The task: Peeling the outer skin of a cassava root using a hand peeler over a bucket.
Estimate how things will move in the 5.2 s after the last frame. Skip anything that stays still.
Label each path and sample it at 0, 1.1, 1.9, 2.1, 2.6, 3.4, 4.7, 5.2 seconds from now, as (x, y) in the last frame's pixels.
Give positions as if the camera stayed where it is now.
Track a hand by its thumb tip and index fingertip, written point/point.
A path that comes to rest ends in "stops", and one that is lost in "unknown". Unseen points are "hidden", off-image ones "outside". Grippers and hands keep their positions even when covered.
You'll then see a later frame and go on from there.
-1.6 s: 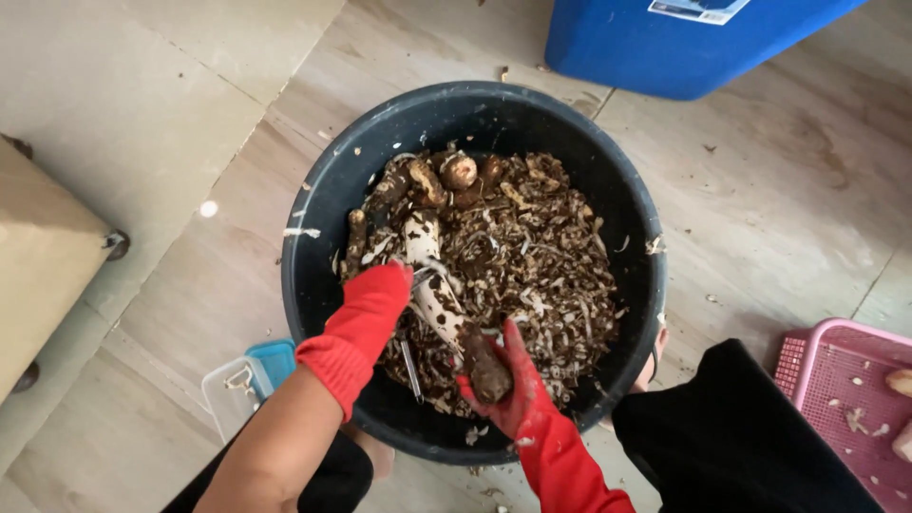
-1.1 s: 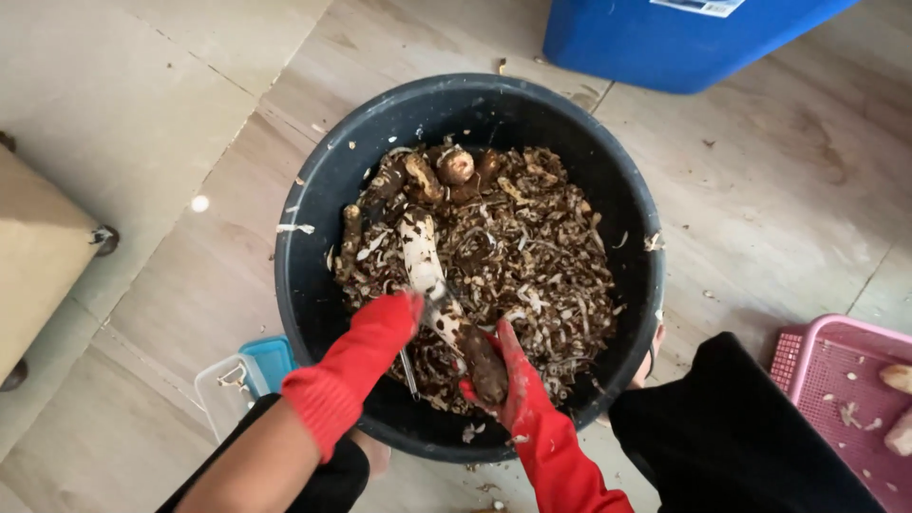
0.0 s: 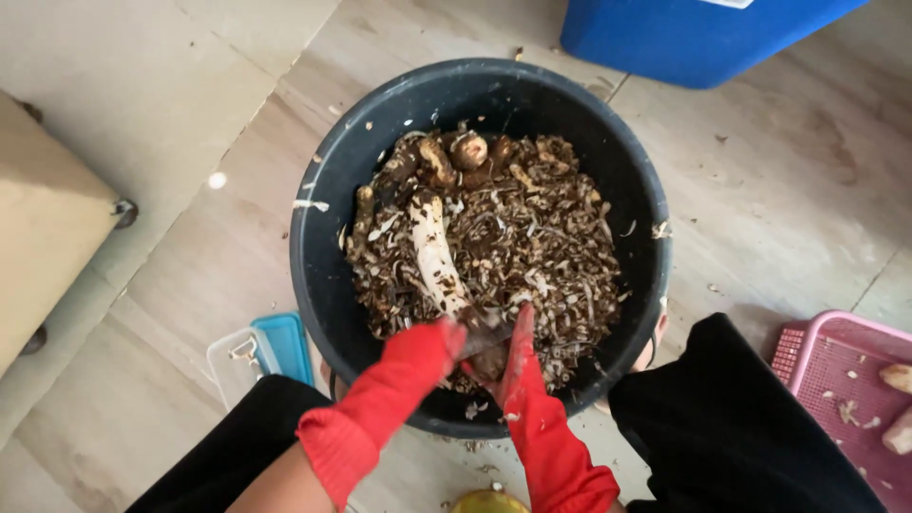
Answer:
long partly peeled cassava root: (449, 291) (457, 283) (459, 276) (460, 270) (458, 274) (466, 272) (469, 261) (472, 262)
yellow-handled peeler: (475, 338) (455, 303) (466, 321) (458, 296) (469, 344) (482, 326) (479, 300) (505, 348)
left hand: (460, 318)/(444, 327) (449, 302)/(434, 309) (454, 309)/(440, 322) (454, 299)/(442, 310) (460, 334)/(445, 340) (470, 308)/(453, 320) (469, 299)/(455, 315) (491, 338)/(479, 347)
right hand: (528, 297)/(493, 309) (522, 305)/(502, 318) (518, 300)/(479, 306) (544, 300)/(498, 308) (544, 315)/(498, 309) (538, 297)/(521, 296) (533, 334)/(542, 301) (565, 312)/(535, 292)

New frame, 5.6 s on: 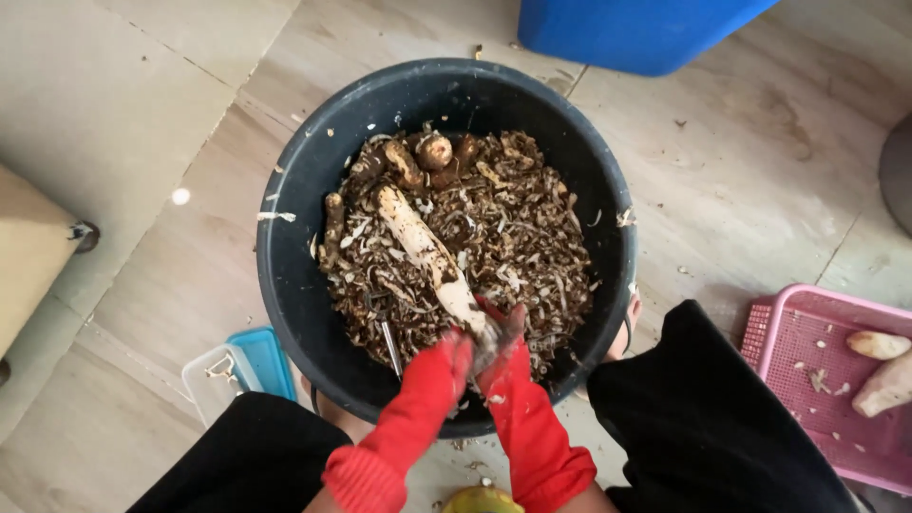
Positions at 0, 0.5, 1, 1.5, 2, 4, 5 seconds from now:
long partly peeled cassava root: (443, 271) (427, 265) (414, 286) (418, 286) (422, 287) (461, 263) (468, 249)
yellow-handled peeler: (480, 346) (446, 336) (451, 324) (440, 313) (466, 342) (496, 342) (485, 302)
left hand: (467, 344)/(455, 343) (428, 342)/(428, 341) (429, 314)/(423, 333) (430, 314)/(425, 327) (454, 331)/(442, 339) (481, 326)/(466, 330) (469, 308)/(466, 321)
right hand: (517, 298)/(488, 294) (450, 319)/(466, 303) (473, 318)/(453, 331) (480, 318)/(459, 331) (478, 324)/(474, 335) (458, 358)/(490, 321) (515, 303)/(508, 294)

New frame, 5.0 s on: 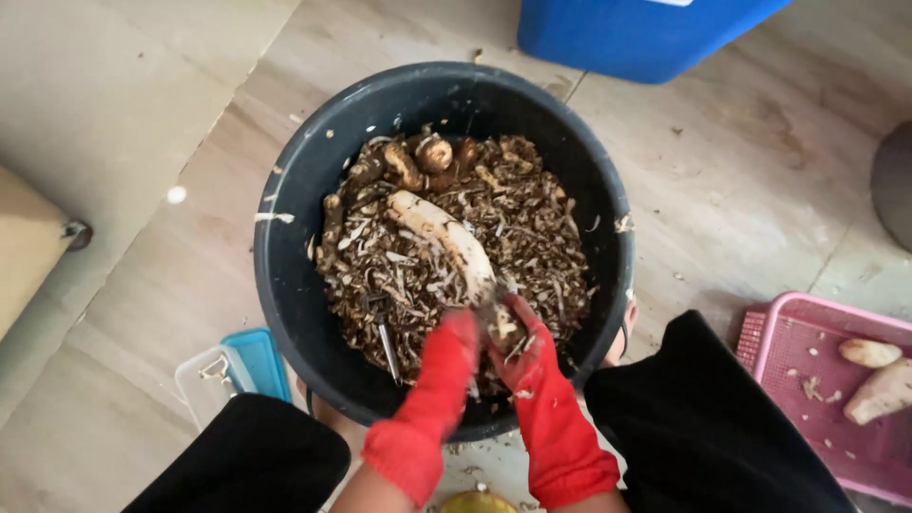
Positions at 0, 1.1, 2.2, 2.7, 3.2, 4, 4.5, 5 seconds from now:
yellow-handled peeler: (483, 309) (496, 320) (410, 214) (418, 228) (453, 244) (424, 222) (445, 250) (469, 277)
left hand: (467, 315)/(464, 328) (471, 299)/(482, 320) (406, 215)/(396, 236) (412, 233)/(410, 255) (445, 231)/(421, 254) (426, 225)/(412, 250) (437, 250)/(441, 274) (453, 272)/(449, 286)
right hand: (513, 311)/(506, 301) (506, 332)/(507, 308) (477, 327)/(494, 299) (497, 313)/(501, 297) (504, 315)/(502, 306) (510, 298)/(504, 298) (527, 301)/(523, 304) (538, 305)/(530, 307)

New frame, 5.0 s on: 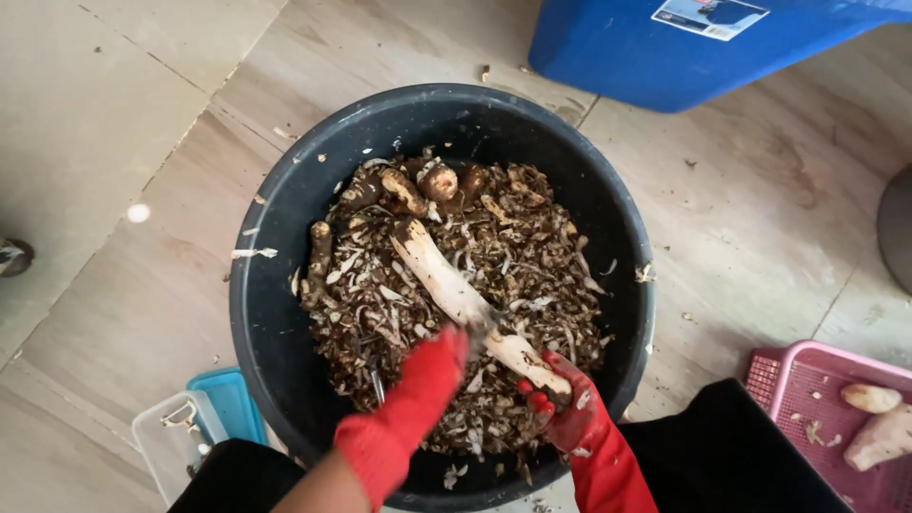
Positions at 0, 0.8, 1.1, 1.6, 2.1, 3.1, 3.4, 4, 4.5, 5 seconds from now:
long partly peeled cassava root: (473, 313) (473, 315) (474, 315) (471, 326) (473, 323) (473, 330) (471, 329) (467, 329) (456, 341) (430, 377)
yellow-handled peeler: (477, 331) (449, 296) (452, 294) (409, 246) (406, 260) (408, 258) (423, 297) (461, 333) (425, 352) (401, 406)
left hand: (461, 328)/(454, 337) (466, 313)/(444, 323) (442, 306)/(439, 323) (408, 245)/(394, 255) (407, 280)/(404, 300) (396, 260)/(391, 283) (409, 283)/(407, 310) (449, 317)/(439, 336) (423, 358)/(414, 368) (384, 373)/(383, 376)
right hand: (548, 355)/(539, 357) (538, 363)/(534, 353) (538, 360)/(533, 352) (543, 362)/(534, 363) (569, 368)/(542, 356) (546, 362)/(531, 371) (545, 362)/(523, 375) (542, 365)/(518, 380) (521, 376)/(505, 386) (456, 459)/(493, 409)

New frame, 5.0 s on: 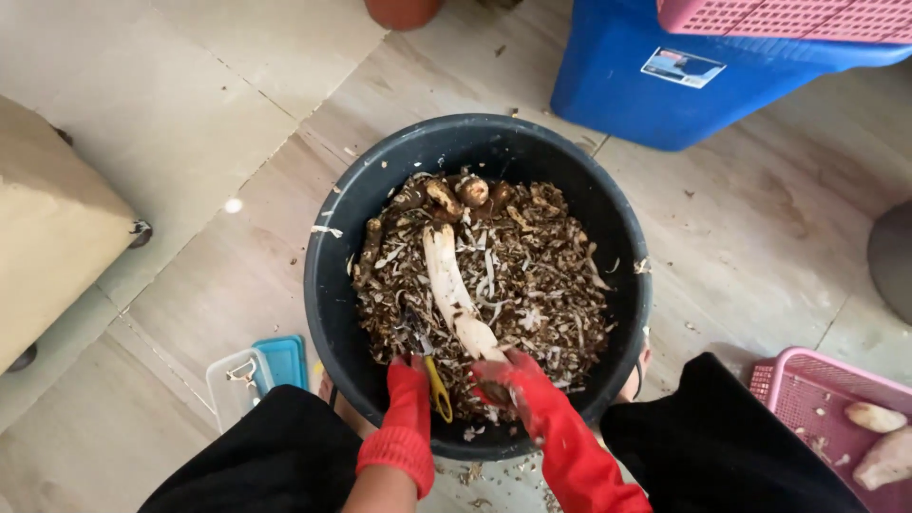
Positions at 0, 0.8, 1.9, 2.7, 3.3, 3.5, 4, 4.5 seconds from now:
long partly peeled cassava root: (459, 313) (525, 330) (506, 325) (508, 329) (510, 325) (506, 324) (506, 327) (512, 331)
yellow-handled peeler: (433, 375) (433, 375) (433, 375) (433, 375) (421, 324) (510, 373) (528, 374) (542, 395)
left hand: (414, 351)/(412, 357) (513, 337)/(527, 281) (410, 337)/(405, 332) (407, 342)/(393, 345) (438, 348)/(424, 337) (491, 384)/(489, 381) (509, 369)/(486, 367) (522, 400)/(501, 406)
right hand: (476, 365)/(506, 353) (593, 314)/(545, 317) (540, 332)/(510, 329) (538, 330)/(512, 333) (548, 322)/(523, 327) (542, 331)/(524, 337) (538, 336)/(529, 339) (550, 326)/(528, 327)

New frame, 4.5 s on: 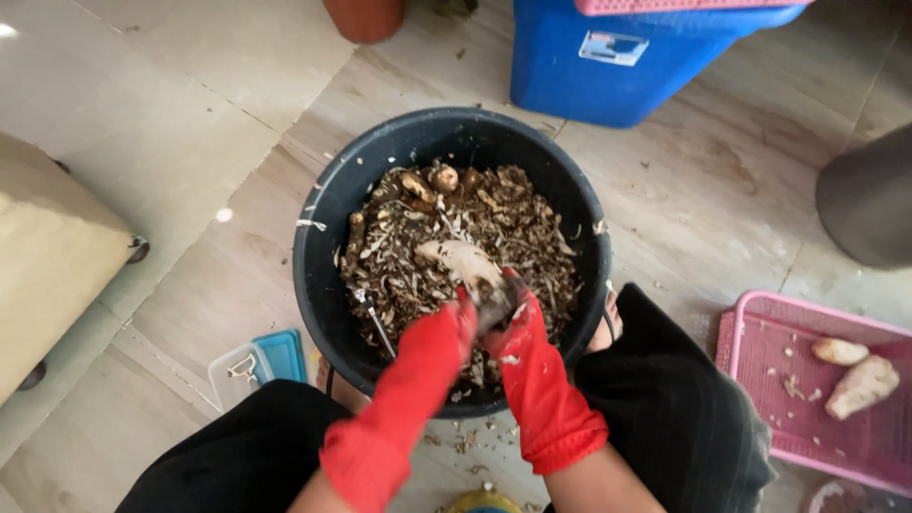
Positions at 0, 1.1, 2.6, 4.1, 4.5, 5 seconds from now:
long partly peeled cassava root: (475, 272) (479, 278) (455, 270) (430, 274) stops
yellow-handled peeler: (492, 305) (512, 333) (469, 294) (445, 301) (448, 304) (428, 326)
left hand: (478, 315)/(466, 331) (490, 313)/(480, 348) (458, 301)/(454, 319) (430, 304)/(434, 334) (440, 314)/(439, 328) (430, 306)/(419, 314)
right hand: (506, 262)/(489, 269) (525, 280)/(509, 287) (502, 305)/(484, 302) (482, 298)/(464, 314) (478, 292)/(457, 313) (464, 292)/(463, 315)

